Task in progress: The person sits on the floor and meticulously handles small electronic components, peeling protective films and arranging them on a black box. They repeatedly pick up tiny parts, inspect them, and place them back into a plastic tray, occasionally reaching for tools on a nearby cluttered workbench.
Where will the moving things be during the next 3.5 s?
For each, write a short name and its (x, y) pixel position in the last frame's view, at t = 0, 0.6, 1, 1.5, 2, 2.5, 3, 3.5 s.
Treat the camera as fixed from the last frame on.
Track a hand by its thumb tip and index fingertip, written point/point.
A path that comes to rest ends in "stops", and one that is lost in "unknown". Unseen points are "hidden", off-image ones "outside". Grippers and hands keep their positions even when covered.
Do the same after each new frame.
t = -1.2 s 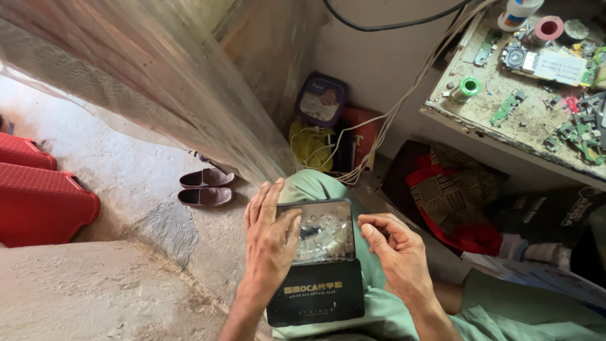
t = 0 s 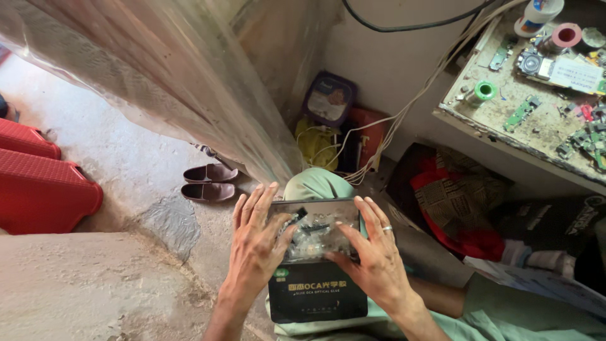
black tin lid with gold lettering: (317, 292) (317, 292) (323, 292) (349, 295) (314, 238) (309, 228) (310, 236) (336, 247)
metal tin tray of small components: (314, 230) (312, 230) (314, 230) (312, 230) (318, 204) hidden hidden hidden
left hand: (294, 229)/(287, 216) (268, 234)/(258, 209) (278, 253)/(261, 207) (255, 228)/(265, 214) (256, 226)/(262, 211) (270, 217)/(258, 194) (264, 215)/(255, 192) (275, 210)/(287, 203)
right hand: (333, 255)/(340, 224) (365, 259)/(375, 232) (361, 277)/(365, 252) (403, 283)/(393, 279) (358, 225)/(354, 215) (353, 201)/(360, 192) (356, 211)/(356, 192) (391, 251)/(381, 232)

